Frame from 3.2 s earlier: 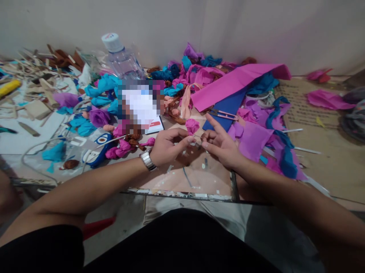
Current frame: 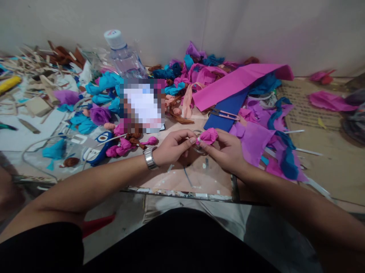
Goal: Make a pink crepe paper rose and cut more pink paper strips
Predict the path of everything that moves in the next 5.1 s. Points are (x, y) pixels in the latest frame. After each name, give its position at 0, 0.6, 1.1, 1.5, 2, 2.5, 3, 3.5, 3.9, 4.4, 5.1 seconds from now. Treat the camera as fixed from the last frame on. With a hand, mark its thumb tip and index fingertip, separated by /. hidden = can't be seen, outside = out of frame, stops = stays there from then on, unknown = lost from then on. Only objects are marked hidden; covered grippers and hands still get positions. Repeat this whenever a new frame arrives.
pink crepe paper rose: (208, 136) (208, 136) (205, 139) (205, 139) (205, 144) (192, 149) (191, 157) (195, 141) (199, 146) (199, 144) (203, 141)
left hand: (200, 139)/(194, 144) (200, 139)/(195, 144) (203, 146)/(198, 153) (201, 146)/(197, 154) (202, 148)/(200, 139) (198, 151)/(202, 146) (198, 157)/(203, 154) (198, 146)/(196, 132) (197, 148)/(197, 140) (201, 150)/(198, 145) (200, 147)/(199, 145)
right hand: (200, 144)/(205, 146) (201, 143)/(205, 144) (199, 147)/(204, 148) (199, 149)/(198, 143) (202, 146)/(201, 143) (200, 150)/(198, 149) (199, 153)/(200, 150) (200, 147)/(203, 146) (198, 154)/(204, 150) (203, 147)/(204, 146) (200, 145)/(199, 140)

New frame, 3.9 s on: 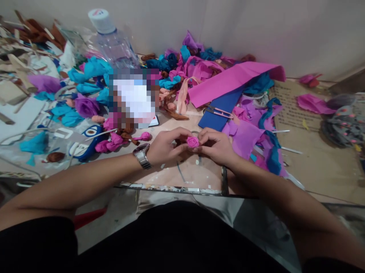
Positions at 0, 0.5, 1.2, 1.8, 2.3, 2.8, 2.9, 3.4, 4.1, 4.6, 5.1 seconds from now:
pink crepe paper rose: (193, 143) (193, 141) (197, 139) (200, 140) (177, 148) (147, 134) (146, 139) stops
thin clear tape roll: (195, 140) (194, 140) (195, 140) (196, 144) (197, 147) (195, 145) (195, 145) (192, 146) stops
left hand: (191, 146)/(192, 137) (195, 148)/(192, 142) (194, 144)/(193, 142) (193, 142)/(195, 142) (165, 149)/(160, 149) (140, 134)/(141, 126) (143, 134)/(144, 124) (217, 217)/(209, 208) outside/(230, 259) (228, 223)/(219, 215) (219, 154)/(209, 153)
right hand: (192, 152)/(198, 147) (197, 144)/(197, 144) (194, 142)/(194, 137) (196, 146)/(196, 135) (200, 136)/(198, 134) (199, 132)/(198, 130) (199, 132)/(197, 130) (191, 137)/(191, 128) (144, 176)/(117, 196) (185, 112)/(187, 109) (207, 100)/(206, 100)

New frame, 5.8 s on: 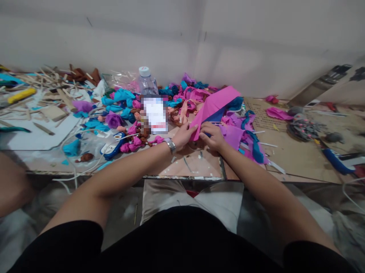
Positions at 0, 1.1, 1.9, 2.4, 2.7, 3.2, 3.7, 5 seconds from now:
pink crepe paper sheet: (214, 105) (210, 107) (205, 103) (204, 107) (204, 111) (204, 111) (205, 110) (250, 41)
left hand: (200, 125)/(197, 128) (196, 126)/(191, 131) (198, 118)/(193, 125) (196, 117)/(191, 126) (200, 120)/(191, 130) (201, 120)/(192, 130) (197, 124)/(193, 122) (222, 62)/(208, 72)
right hand: (199, 135)/(199, 137) (196, 135)/(196, 129) (199, 129)/(202, 119) unknown

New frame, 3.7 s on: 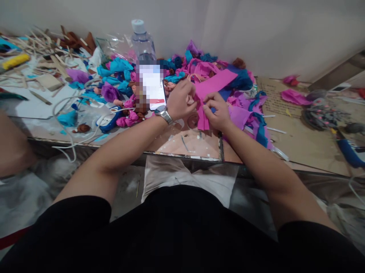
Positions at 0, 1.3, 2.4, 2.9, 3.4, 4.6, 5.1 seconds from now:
pink crepe paper sheet: (210, 86) outside (183, 114) (183, 131) (186, 124) (207, 112) (204, 109)
left hand: (198, 101)/(194, 98) outside (183, 50)/(173, 42) (195, 107)/(199, 98) (194, 113)/(199, 84) (187, 109)/(195, 96) unknown

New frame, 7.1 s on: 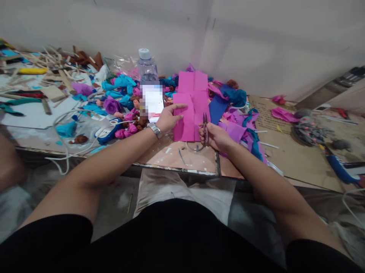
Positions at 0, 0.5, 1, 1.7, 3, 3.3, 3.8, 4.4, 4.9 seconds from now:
pink crepe paper sheet: (192, 106) (192, 110) (192, 110) (196, 112) (201, 108) (200, 104) (190, 98) (194, 100) (195, 100)
pink-handled thread snips: (205, 130) (216, 122) (216, 126) (219, 123) (224, 120) (225, 118) (206, 133) (200, 137) (201, 140)
left hand: (184, 117)/(186, 105) (182, 123)/(189, 107) (183, 121)/(188, 109) (183, 123)/(190, 110) (189, 132)/(195, 125) (190, 131)/(194, 117) (185, 122)/(185, 100) (191, 121)/(190, 106) (191, 122)/(190, 109)
right hand: (204, 122)/(201, 126) (216, 113)/(209, 116) (214, 111)/(210, 116) (219, 109)/(214, 112) (228, 106)/(222, 107) (229, 105)/(226, 106) (206, 127)/(202, 129) (199, 132)/(194, 133) (199, 134)/(195, 136)

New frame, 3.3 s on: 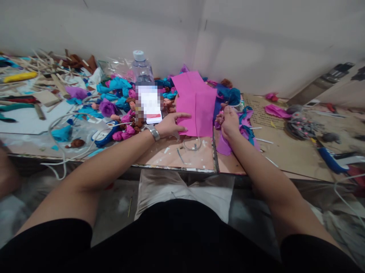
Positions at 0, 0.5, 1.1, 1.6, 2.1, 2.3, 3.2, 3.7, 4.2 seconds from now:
pink crepe paper sheet: (196, 104) (186, 98) (190, 100) stops
pink-handled thread snips: (221, 117) (204, 132) (198, 136) (199, 139) stops
left hand: (187, 130)/(191, 116) (182, 121)/(181, 100) (188, 120)/(186, 106) stops
right hand: (225, 104)/(221, 105) (203, 126)/(199, 128) (197, 131)/(192, 133) (197, 133)/(192, 135) stops

